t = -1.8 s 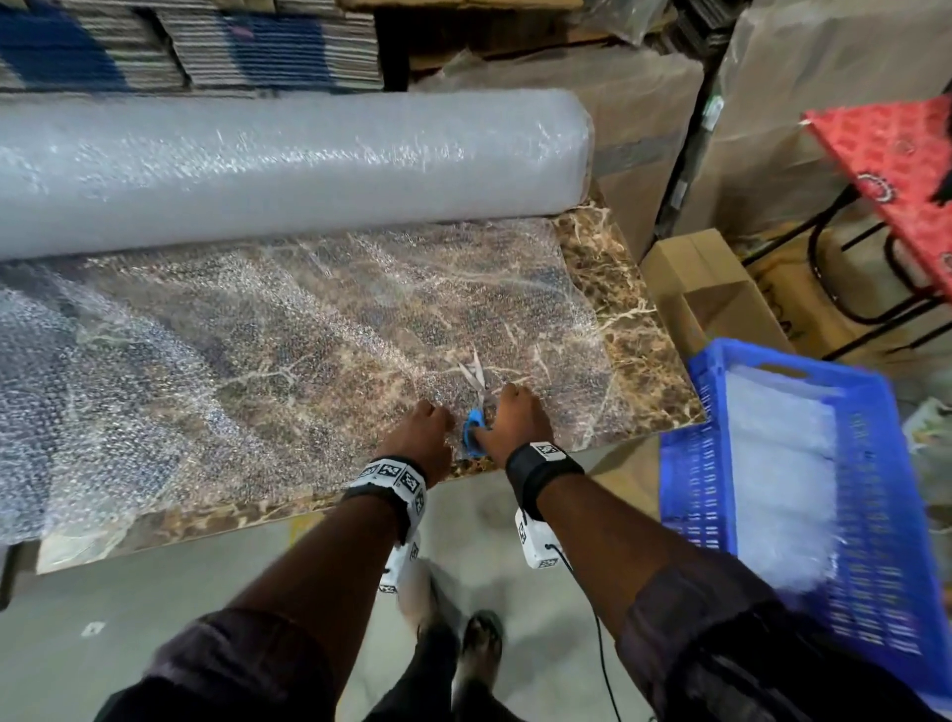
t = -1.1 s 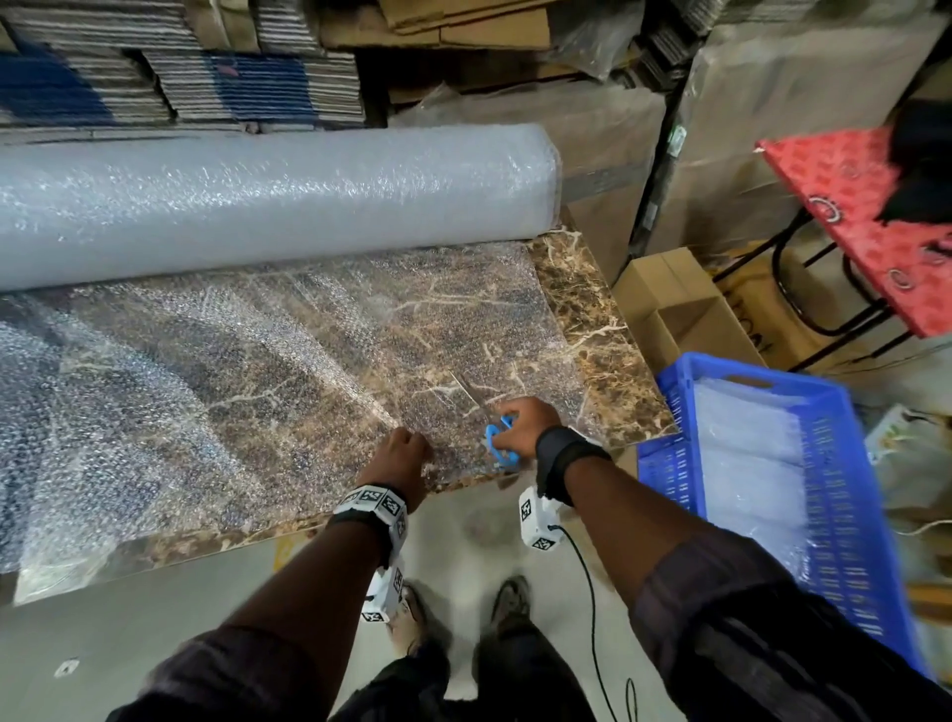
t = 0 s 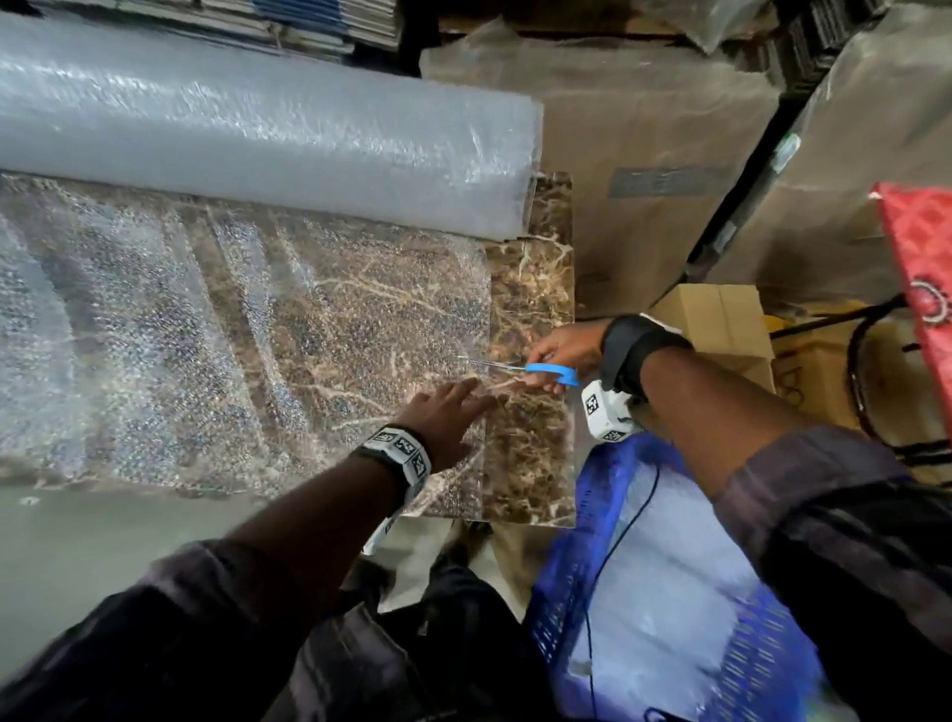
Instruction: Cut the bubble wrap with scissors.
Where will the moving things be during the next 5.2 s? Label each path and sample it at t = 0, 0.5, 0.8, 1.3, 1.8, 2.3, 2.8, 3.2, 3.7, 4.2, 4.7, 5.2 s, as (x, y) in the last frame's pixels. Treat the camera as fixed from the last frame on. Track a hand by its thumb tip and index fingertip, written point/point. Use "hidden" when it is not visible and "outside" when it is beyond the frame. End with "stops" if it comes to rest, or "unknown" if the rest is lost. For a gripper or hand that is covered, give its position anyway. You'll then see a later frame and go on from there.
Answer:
blue-handled scissors: (530, 369) (552, 369) (534, 365) (521, 368) (519, 369) (514, 366) (509, 366) (510, 369) (509, 371) (497, 369) (493, 369) (482, 368)
left hand: (471, 446)/(495, 392) (455, 454)/(488, 396) (457, 458)/(488, 396) stops
right hand: (519, 390)/(528, 387) (555, 380)/(557, 381) (538, 376)/(542, 377) (523, 380)/(524, 383) (522, 388)/(523, 384) (516, 375)/(521, 383) (505, 381)/(514, 383) (508, 383)/(512, 388) (506, 386)/(516, 385) (492, 385)/(502, 386) (487, 383)/(499, 385) (476, 386)/(490, 384)

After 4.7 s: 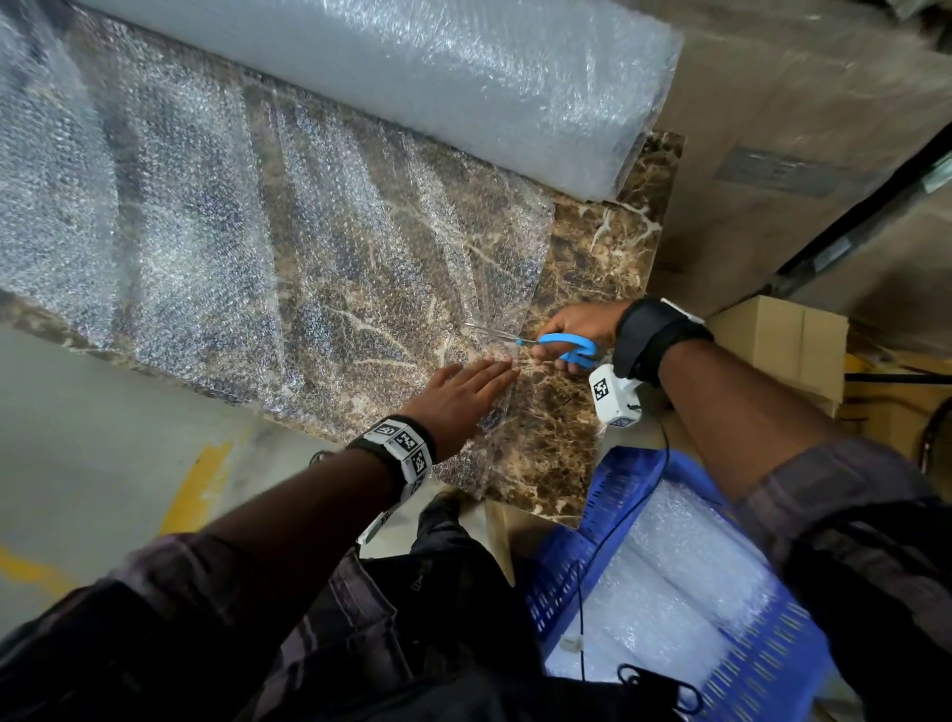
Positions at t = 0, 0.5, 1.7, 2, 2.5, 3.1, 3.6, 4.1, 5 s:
blue-handled scissors: (537, 342) (526, 339) (512, 330) (510, 332) (501, 326) (495, 321) (490, 325) (477, 318) (453, 310)
left hand: (467, 424)/(515, 366) (468, 427)/(513, 366) (446, 439)/(453, 355) stops
right hand: (527, 356)/(539, 360) (515, 356)/(530, 358) (503, 346)/(516, 349) (500, 353)/(522, 354) (489, 341)/(510, 349) (485, 332)/(507, 347) (478, 344)/(499, 347) (460, 329)/(486, 341) (439, 318)/(464, 330)

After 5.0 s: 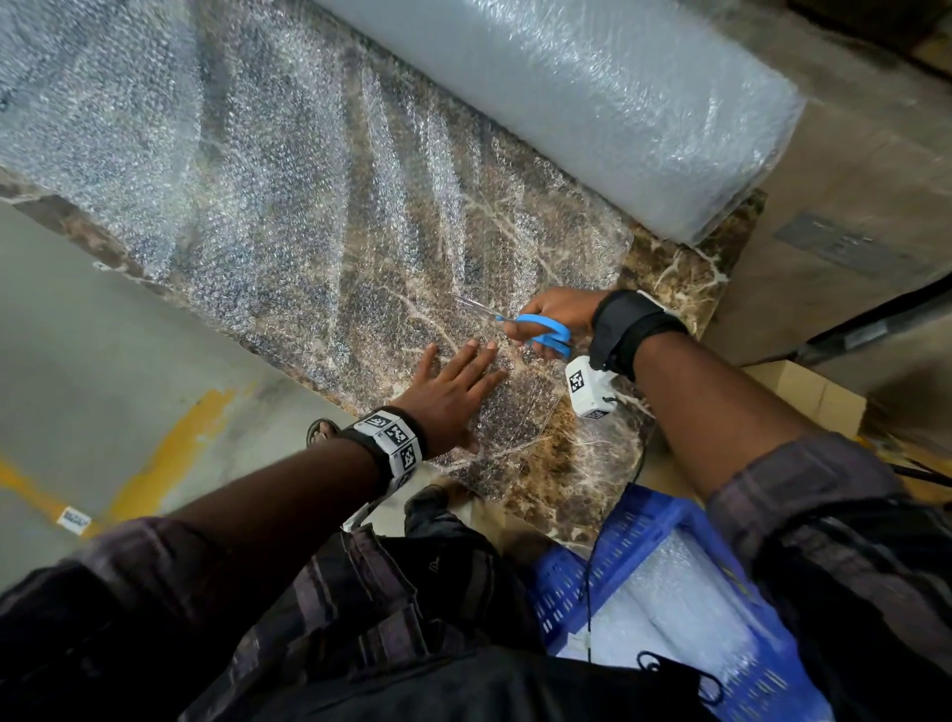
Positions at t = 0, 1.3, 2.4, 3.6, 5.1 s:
blue-handled scissors: (515, 320) (488, 309) (471, 376) (382, 423) (284, 475)
left hand: (476, 449)/(502, 365) (466, 431)/(499, 364) (316, 393)/(342, 341) (316, 382)/(302, 400) (317, 379)/(296, 388)
right hand: (500, 325)/(520, 341) (470, 321)/(500, 335) (447, 382)/(472, 405) (351, 425)/(381, 435) (255, 462)/(279, 476)

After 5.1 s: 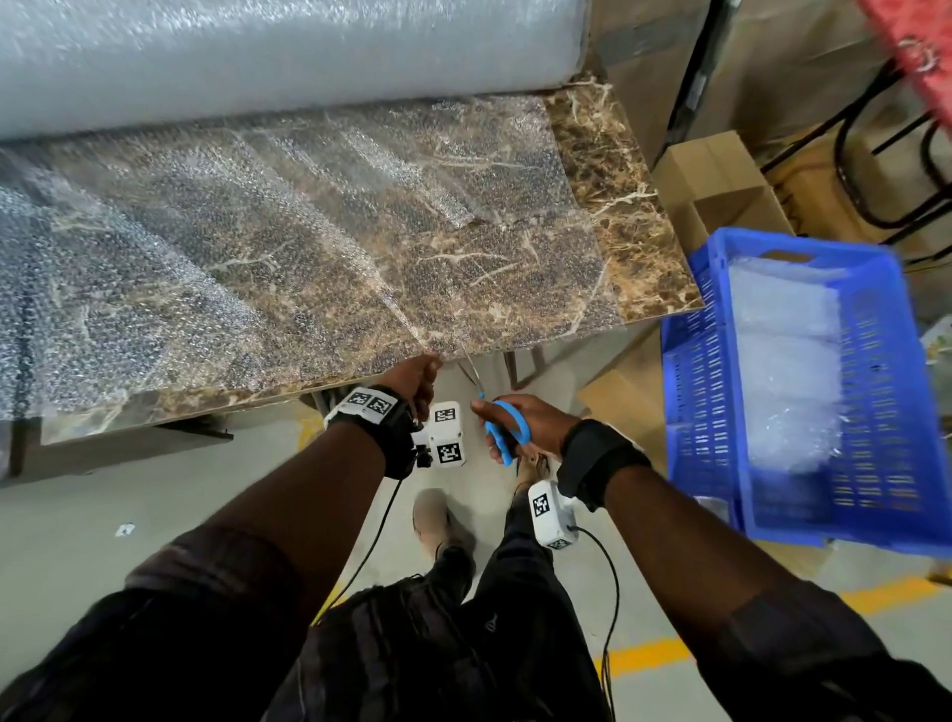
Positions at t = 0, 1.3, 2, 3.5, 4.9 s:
blue-handled scissors: (489, 408) (475, 394) (466, 368) (453, 342) (448, 307)
left hand: (435, 356)/(433, 366) (434, 356)/(438, 366) (433, 362)/(429, 378) (428, 365)/(426, 376) (423, 372)/(419, 377)
right hand: (469, 406)/(481, 423) (456, 392)/(461, 409) (446, 349)/(451, 385) (429, 334)/(443, 358) (417, 298)/(435, 330)

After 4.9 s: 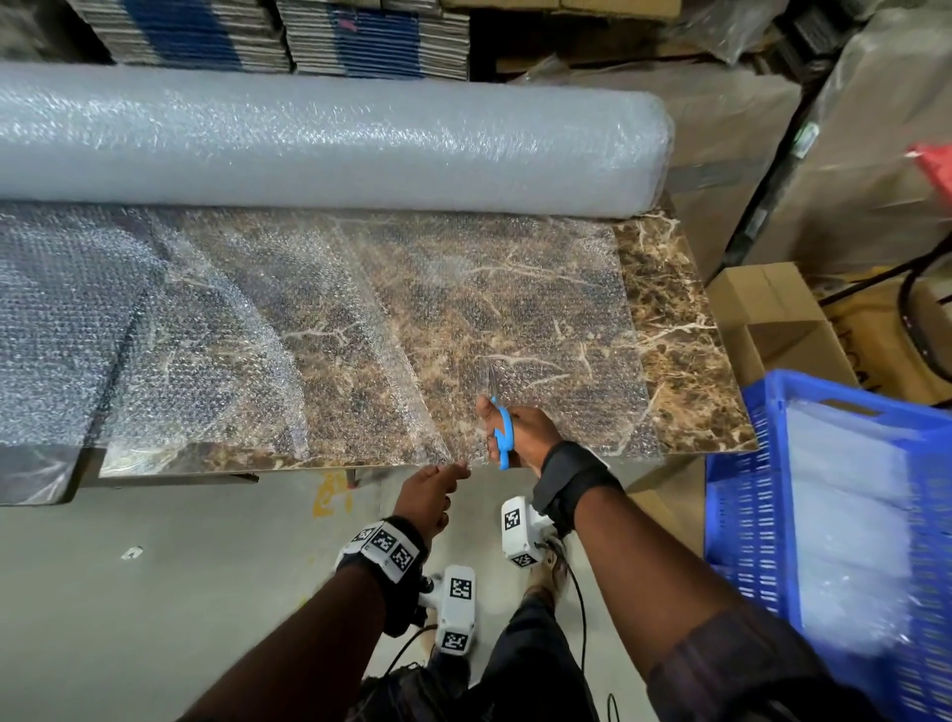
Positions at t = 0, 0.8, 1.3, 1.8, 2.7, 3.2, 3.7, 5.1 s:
blue-handled scissors: (500, 412) (505, 408) (501, 395) (496, 392) (510, 396) (509, 396) (495, 382) (506, 408)
right hand: (472, 401)/(482, 431) (486, 390)/(492, 432) (478, 372)/(485, 416) (469, 378)/(479, 411) (493, 384)/(502, 419) (490, 375)/(494, 417) (482, 355)/(480, 399) (495, 384)/(491, 420)

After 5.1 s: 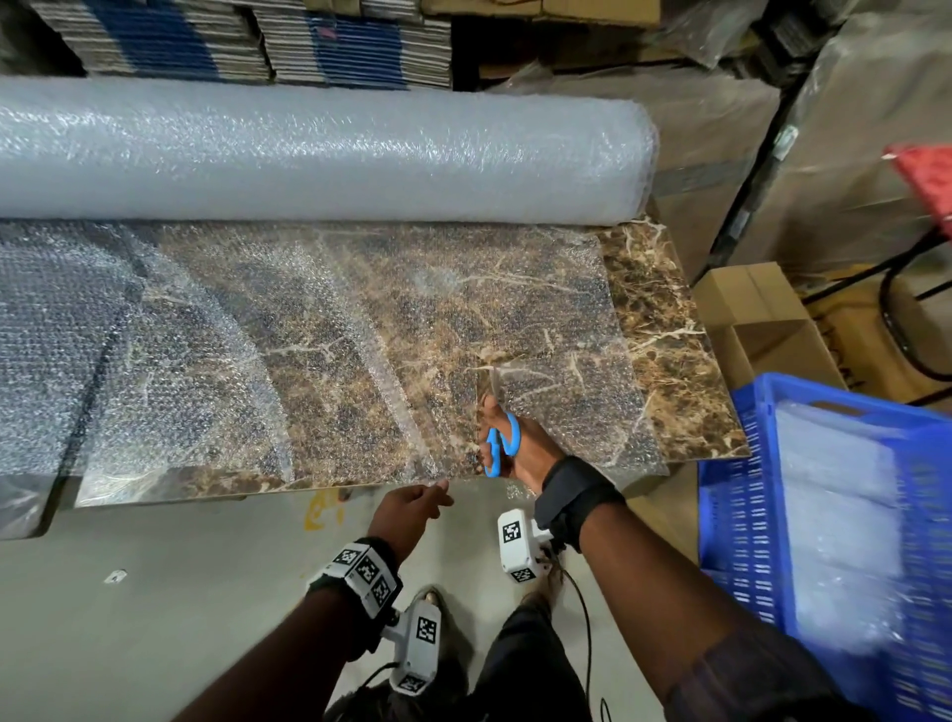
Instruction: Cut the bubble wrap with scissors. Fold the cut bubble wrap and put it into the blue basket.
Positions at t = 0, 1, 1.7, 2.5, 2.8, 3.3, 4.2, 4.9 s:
blue-handled scissors: (497, 421) (409, 416) (392, 396) stops
cut piece of bubble wrap: (577, 421) (577, 421) (551, 423) (557, 388) (553, 395) (545, 413) (561, 414) (584, 428)
left hand: (442, 478)/(450, 504) (402, 404)/(407, 403) (512, 381)/(504, 361) (511, 340)/(514, 328) (495, 379)/(509, 372) (478, 462)/(507, 438) (534, 418)/(522, 383) (547, 428)/(522, 399)
right hand: (485, 399)/(483, 435) (424, 417)/(431, 389) (597, 364)/(581, 346) (611, 336)/(608, 320) (618, 359)/(618, 359) (596, 439)/(613, 424) (614, 406)/(614, 364) (679, 420)/(683, 387)

